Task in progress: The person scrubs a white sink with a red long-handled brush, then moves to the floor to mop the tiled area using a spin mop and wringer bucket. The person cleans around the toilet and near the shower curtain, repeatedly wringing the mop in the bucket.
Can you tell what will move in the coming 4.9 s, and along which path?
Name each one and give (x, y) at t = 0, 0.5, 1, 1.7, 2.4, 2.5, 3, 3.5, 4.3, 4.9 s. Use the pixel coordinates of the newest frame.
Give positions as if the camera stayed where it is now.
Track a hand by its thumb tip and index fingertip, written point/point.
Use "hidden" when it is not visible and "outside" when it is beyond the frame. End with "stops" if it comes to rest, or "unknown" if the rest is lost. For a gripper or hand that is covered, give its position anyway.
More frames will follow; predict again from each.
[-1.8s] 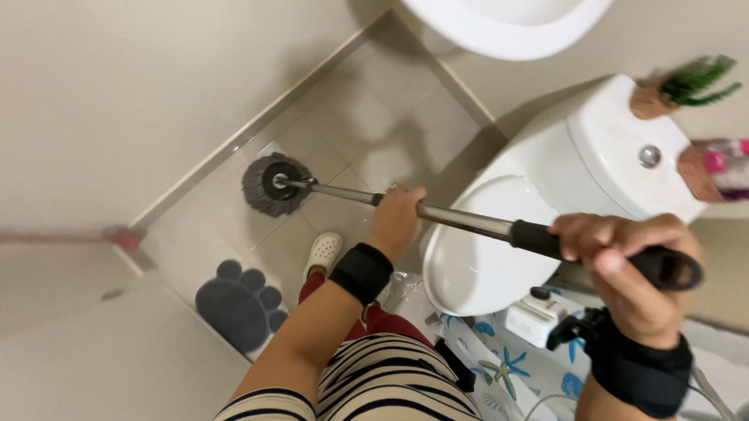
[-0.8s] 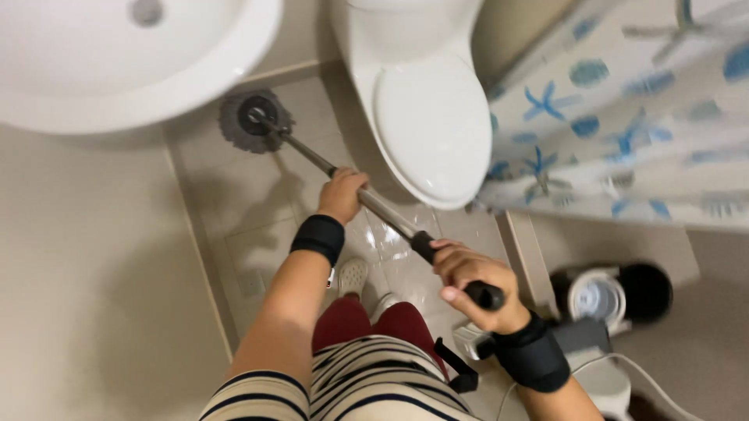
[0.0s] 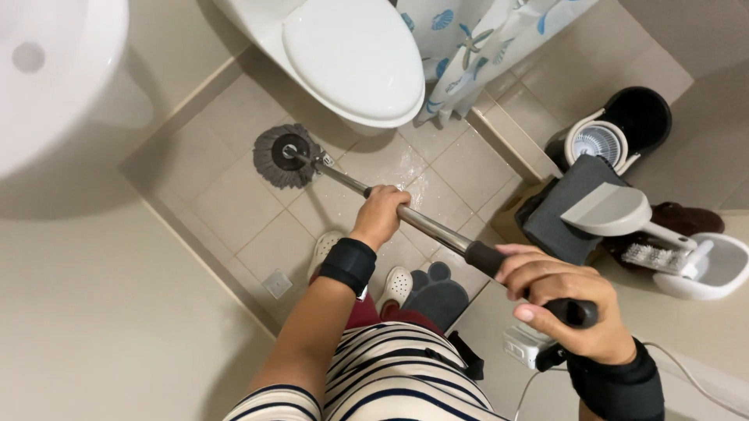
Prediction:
spin mop with metal handle and gray head: (367, 192) (282, 125) (284, 137) (414, 269) (304, 145) (287, 124) (280, 116) (272, 180) (387, 250) (513, 300)
left hand: (398, 210)/(407, 207) (317, 164)/(325, 160) (312, 178)/(323, 176) (439, 312)/(457, 313) (337, 184)/(349, 184) (316, 166)/(328, 166) (310, 151)/(320, 152) (276, 189)/(284, 183) (414, 277)/(427, 272) (500, 286)/(510, 283)
right hand: (520, 313)/(532, 310) (342, 231)/(361, 232) (342, 253)/(354, 258) outside (376, 274)/(380, 270) (334, 253)/(340, 250) (337, 230)/(342, 225) (341, 223)/(346, 225) outside outside

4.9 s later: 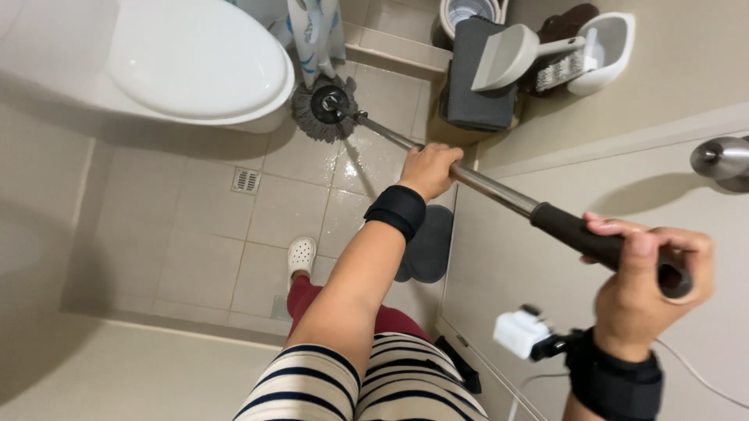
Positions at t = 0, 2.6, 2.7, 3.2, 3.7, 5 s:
spin mop with metal handle and gray head: (458, 171) (362, 81) (344, 118) (348, 86) outside outside
left hand: (450, 170)/(457, 162) (372, 90)/(364, 87) (354, 128)/(345, 122) (349, 112)/(348, 108) outside (390, 34)/(403, 13)
right hand: (643, 236)/(652, 236) outside outside outside unknown

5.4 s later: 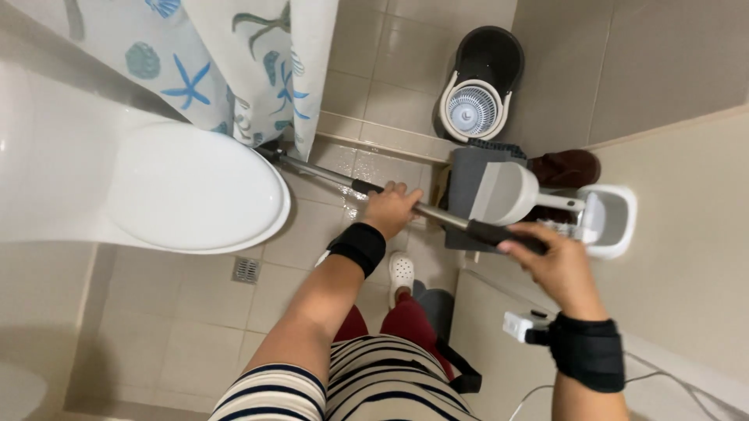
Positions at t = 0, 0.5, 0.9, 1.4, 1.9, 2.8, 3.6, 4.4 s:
spin mop with metal handle and gray head: (365, 188) (353, 165) (336, 148) (352, 164) (453, 194) (376, 258) (423, 356) outside
left hand: (417, 219)/(413, 203) (395, 206)/(412, 172) (367, 199)/(381, 155) (392, 192)/(400, 164) (507, 211)/(516, 197) (373, 263)/(372, 246) (436, 395)/(444, 397) (419, 413)/(432, 403)
right hand: (506, 246)/(511, 232) (457, 208)/(457, 186) (438, 186)/(436, 165) (471, 212)/(467, 188) (639, 250)/(647, 229) (453, 340)/(467, 329) outside outside

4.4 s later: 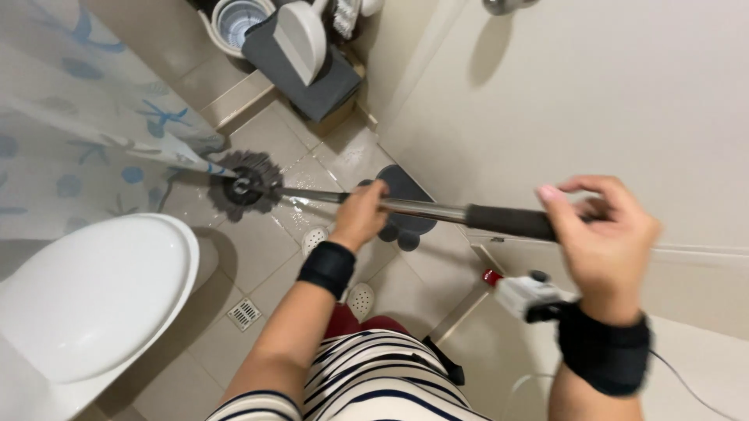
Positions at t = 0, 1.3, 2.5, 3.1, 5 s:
spin mop with metal handle and gray head: (385, 203) (497, 225) (443, 205) (391, 242) outside
left hand: (385, 210)/(384, 193) (486, 230)/(490, 218) (445, 216)/(441, 201) (398, 263)/(394, 252) outside
right hand: (546, 191)/(563, 190) (701, 288)/(696, 296) (650, 220)/(632, 245) (604, 392)/(572, 380) outside

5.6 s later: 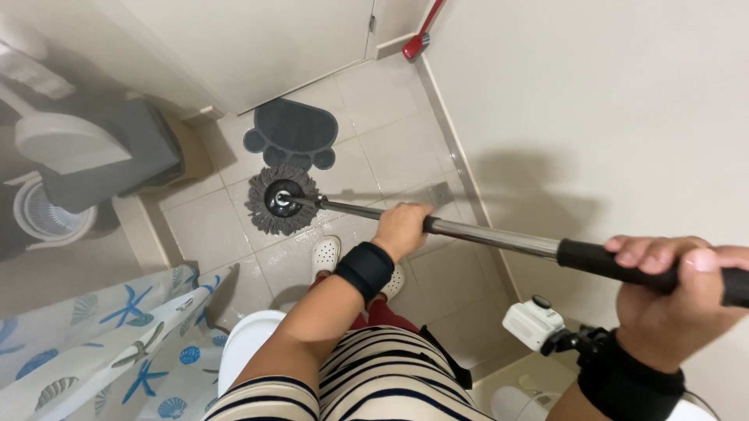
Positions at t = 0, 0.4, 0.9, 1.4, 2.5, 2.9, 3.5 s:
spin mop with metal handle and gray head: (431, 225) (518, 238) (497, 180) (480, 148) (470, 44) (479, 35) (416, 82)
left hand: (422, 229)/(428, 221) (506, 238)/(519, 231) (484, 180)/(488, 183) (469, 169)/(477, 153) (467, 80)/(468, 67) (482, 70)/(478, 51) (418, 109)/(419, 94)

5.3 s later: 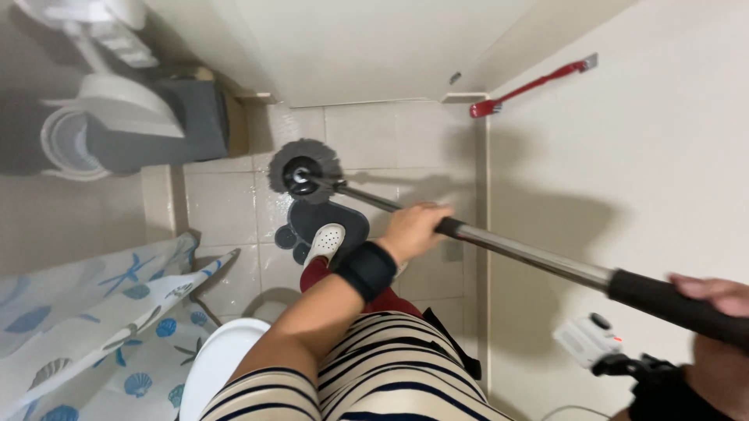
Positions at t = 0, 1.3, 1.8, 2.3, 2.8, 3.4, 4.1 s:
spin mop with metal handle and gray head: (448, 227) (604, 242) (560, 294) (462, 326) (453, 326) (443, 341) (438, 332)
left hand: (445, 233)/(446, 221) (576, 244)/(590, 234) (508, 289)/(519, 288) (405, 299)/(409, 309) (406, 299)/(415, 319) (398, 302)/(406, 325) (394, 294)/(401, 313)
right hand: (722, 290)/(696, 299) outside outside outside outside outside outside

